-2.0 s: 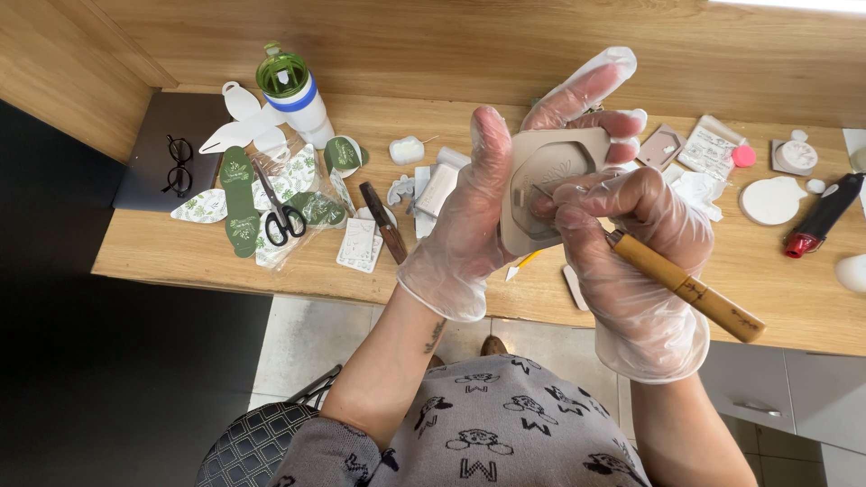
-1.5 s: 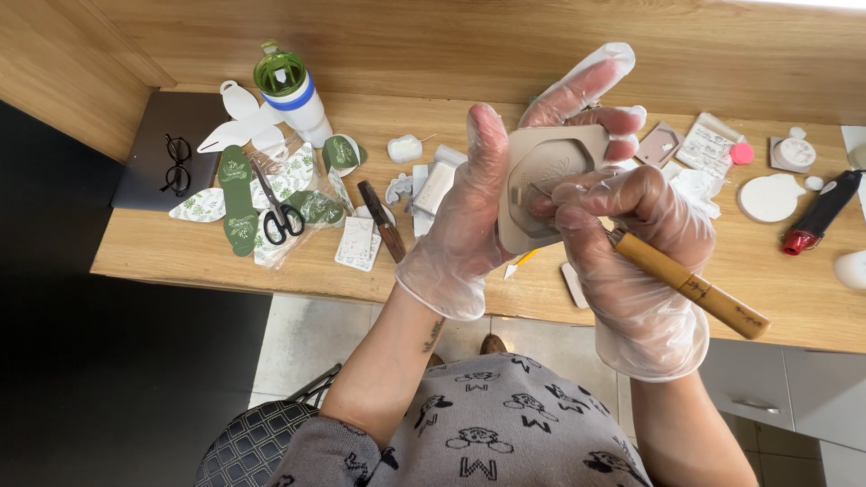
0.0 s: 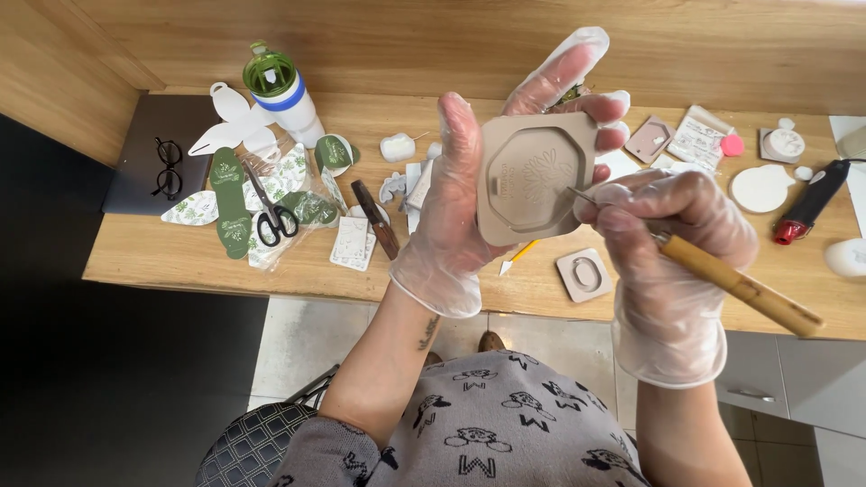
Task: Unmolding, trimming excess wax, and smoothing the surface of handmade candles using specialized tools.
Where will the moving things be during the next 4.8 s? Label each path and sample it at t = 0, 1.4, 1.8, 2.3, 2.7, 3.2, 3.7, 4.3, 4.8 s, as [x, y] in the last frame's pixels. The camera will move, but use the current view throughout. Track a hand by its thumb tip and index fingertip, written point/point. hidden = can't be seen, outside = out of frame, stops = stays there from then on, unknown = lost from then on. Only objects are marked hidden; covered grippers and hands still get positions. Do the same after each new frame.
beige silicone mold with octagonal cavity: [534, 177] [543, 180] [541, 179] [541, 179] [540, 178] [540, 182] [527, 180] [529, 186] [146, 335]
wooden-handled needle tool: [704, 266] [697, 264] [693, 267] [693, 263] [697, 263] [655, 301] [755, 240] [651, 260] [444, 225]
left hand: [437, 103]/[587, 49] [454, 105]/[597, 58] [451, 103]/[596, 56] [450, 104]/[595, 55] [451, 104]/[596, 56] [455, 113]/[589, 61] [429, 136]/[570, 53] [471, 176]/[593, 89] [183, 304]/[114, 265]
right hand: [605, 213]/[638, 222] [597, 198]/[629, 220] [597, 198]/[625, 219] [595, 199]/[624, 218] [597, 199]/[626, 220] [626, 247]/[596, 227] [671, 222]/[621, 216] [536, 239]/[556, 243] [377, 210]/[368, 224]

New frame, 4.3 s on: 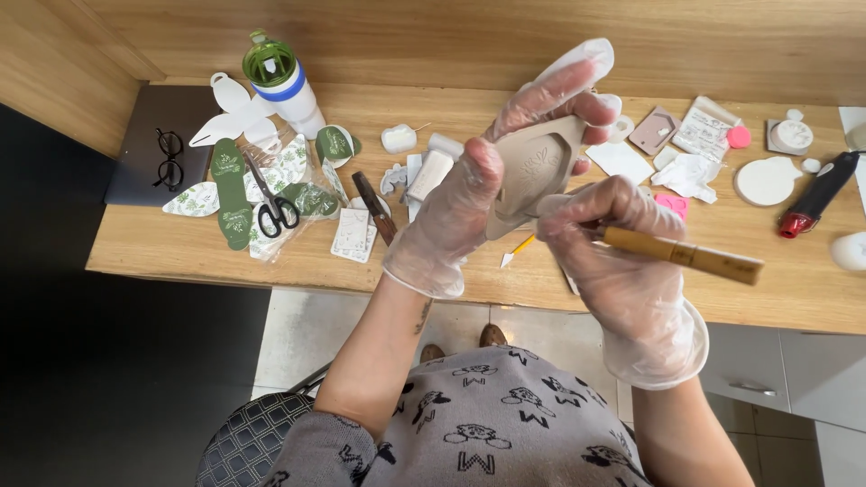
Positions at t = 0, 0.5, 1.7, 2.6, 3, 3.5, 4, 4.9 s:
beige silicone mold with octagonal cavity: [532, 173] [145, 330] [153, 483] [159, 395] [165, 383] [150, 393] [203, 362] [212, 372]
wooden-handled needle tool: [656, 248] [444, 215] [231, 340] [291, 286] [286, 308] [280, 315] [293, 285] [266, 348]
left hand: [473, 163]/[597, 72] [181, 298]/[109, 259] outside/[49, 480] [183, 397]/[121, 379] [216, 361]/[181, 356] [40, 456]/[140, 347] [113, 427]/[158, 324] [103, 410]/[194, 301]
right hand: [538, 228]/[559, 231] [376, 201]/[367, 215] [189, 373]/[199, 398] [236, 324]/[229, 318] [224, 343]/[222, 340] [228, 348]/[239, 355] [205, 293]/[231, 311] [183, 367]/[194, 354]

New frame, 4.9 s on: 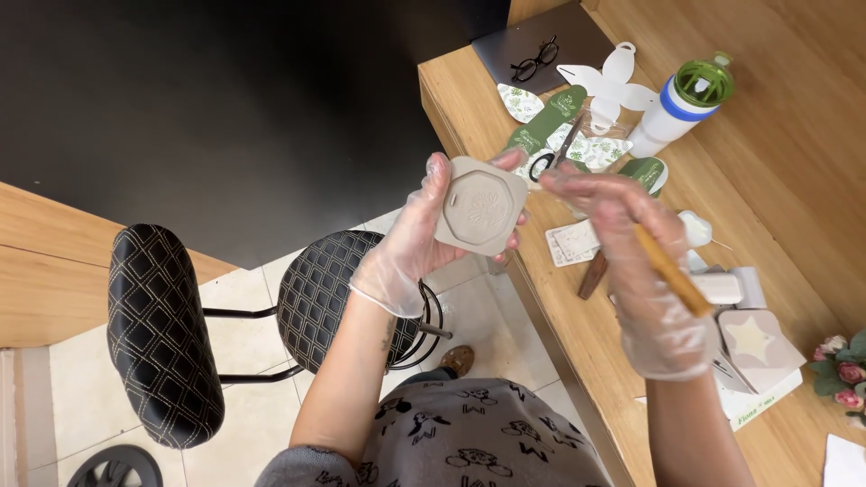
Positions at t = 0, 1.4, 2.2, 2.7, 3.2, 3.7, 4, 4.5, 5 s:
beige silicone mold with octagonal cavity: [480, 206] [637, 257] [811, 367] [818, 373] [813, 371] [856, 383] [858, 386] outside outside
wooden-handled needle tool: [654, 253] [782, 377] outside outside outside outside outside outside outside
left hand: [429, 153]/[516, 154] [622, 194]/[690, 230] [833, 305]/outside [845, 311]/outside [836, 311]/outside outside outside outside outside
right hand: [606, 205]/[563, 196] [725, 311]/[698, 322] [786, 407]/[801, 415] [796, 411]/[806, 423] [805, 416]/[812, 431] [801, 425]/[825, 441] [843, 441]/outside outside outside

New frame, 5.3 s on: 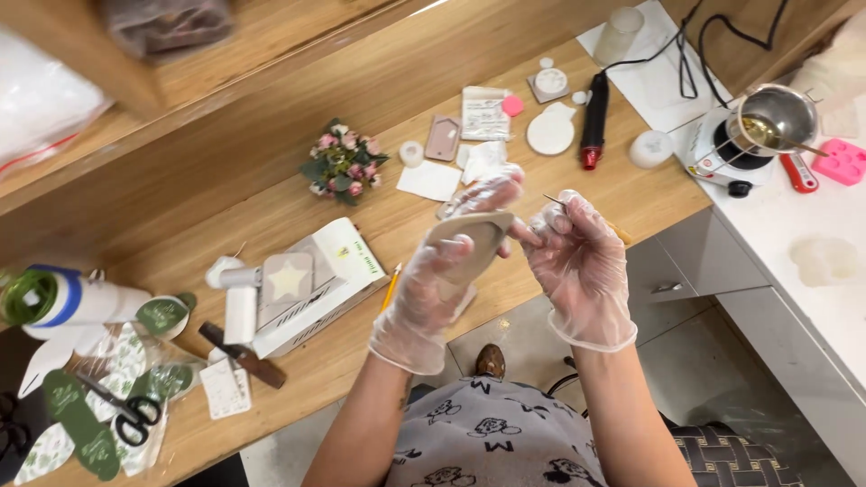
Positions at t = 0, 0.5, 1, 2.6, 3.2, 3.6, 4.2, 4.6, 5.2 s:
beige silicone mold with octagonal cavity: [472, 241] [514, 215] hidden [544, 168] stops
wooden-handled needle tool: [612, 227] [657, 145] [617, 178] [512, 179] [512, 179] [512, 179] [512, 179] hidden hidden
wooden-handled knife: [242, 354] [242, 354] [242, 354] [242, 354] [242, 354] [242, 354] [242, 354] [242, 354] [254, 339]
left hand: [471, 255]/[506, 188] [546, 192]/[529, 182] [551, 192]/[565, 165] [262, 332]/[264, 335] [246, 337]/[250, 339] [256, 348]/[260, 349] [269, 391]/[273, 392] outside outside
right hand: [578, 202]/[585, 218] [626, 171]/[619, 193] [599, 202]/[594, 216] [381, 281]/[377, 266] [352, 225]/[383, 195] [380, 214]/[377, 187] [366, 304]/[372, 290] [361, 373]/[367, 359] [292, 356]/[269, 331]

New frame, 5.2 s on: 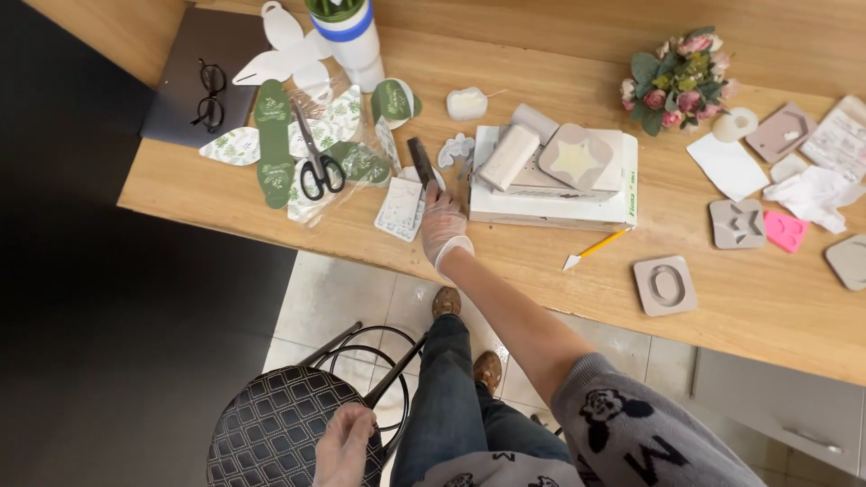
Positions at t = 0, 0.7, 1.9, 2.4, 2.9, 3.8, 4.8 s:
wooden-handled knife: [428, 179] [572, 303] [638, 224] [637, 226] stops
star mold filled with wax: [575, 157] [575, 157] [575, 157] [550, 196] stops
left hand: [369, 424]/[373, 419] [485, 278]/[480, 261] [569, 241]/[561, 231] stops
right hand: [439, 217]/[438, 181] [581, 349]/[571, 330] [676, 253]/[673, 249] [678, 255]/[674, 246] [675, 258]/[672, 254] [681, 255]/[678, 244] [680, 257]/[673, 253]

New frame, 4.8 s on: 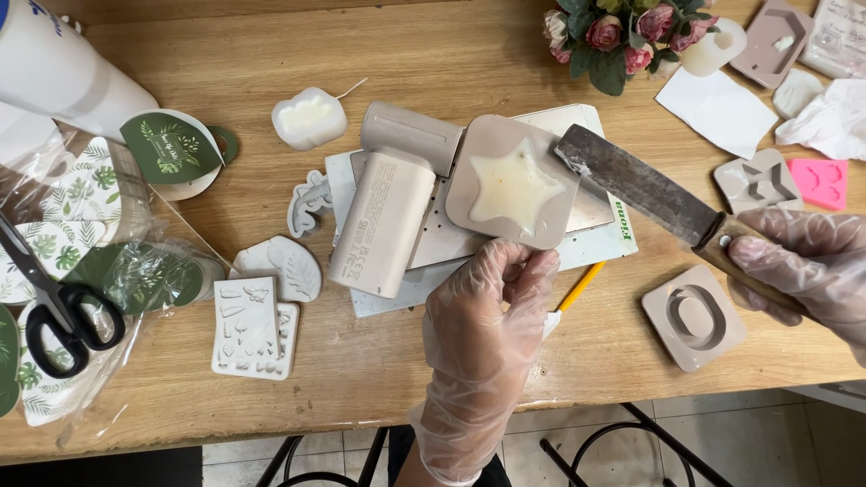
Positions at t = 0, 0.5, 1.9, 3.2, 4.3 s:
wooden-handled knife: [674, 211] [669, 226] outside outside outside
star mold filled with wax: [513, 183] [516, 183] [638, 98] stops
right hand: [738, 244]/[715, 238] [732, 260]/[715, 251] outside outside outside

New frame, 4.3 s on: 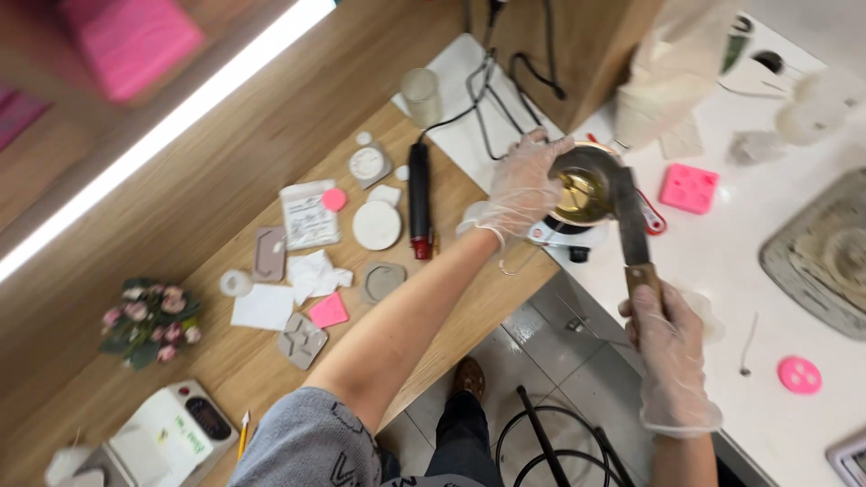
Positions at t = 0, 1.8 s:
wooden-handled knife: [635, 253] [525, 326]
ribbed clear glass: [421, 97] [301, 314]
left hand: [565, 178]/[566, 157] [345, 329]/[267, 287]
right hand: [641, 282]/[638, 276] [543, 375]/[535, 372]

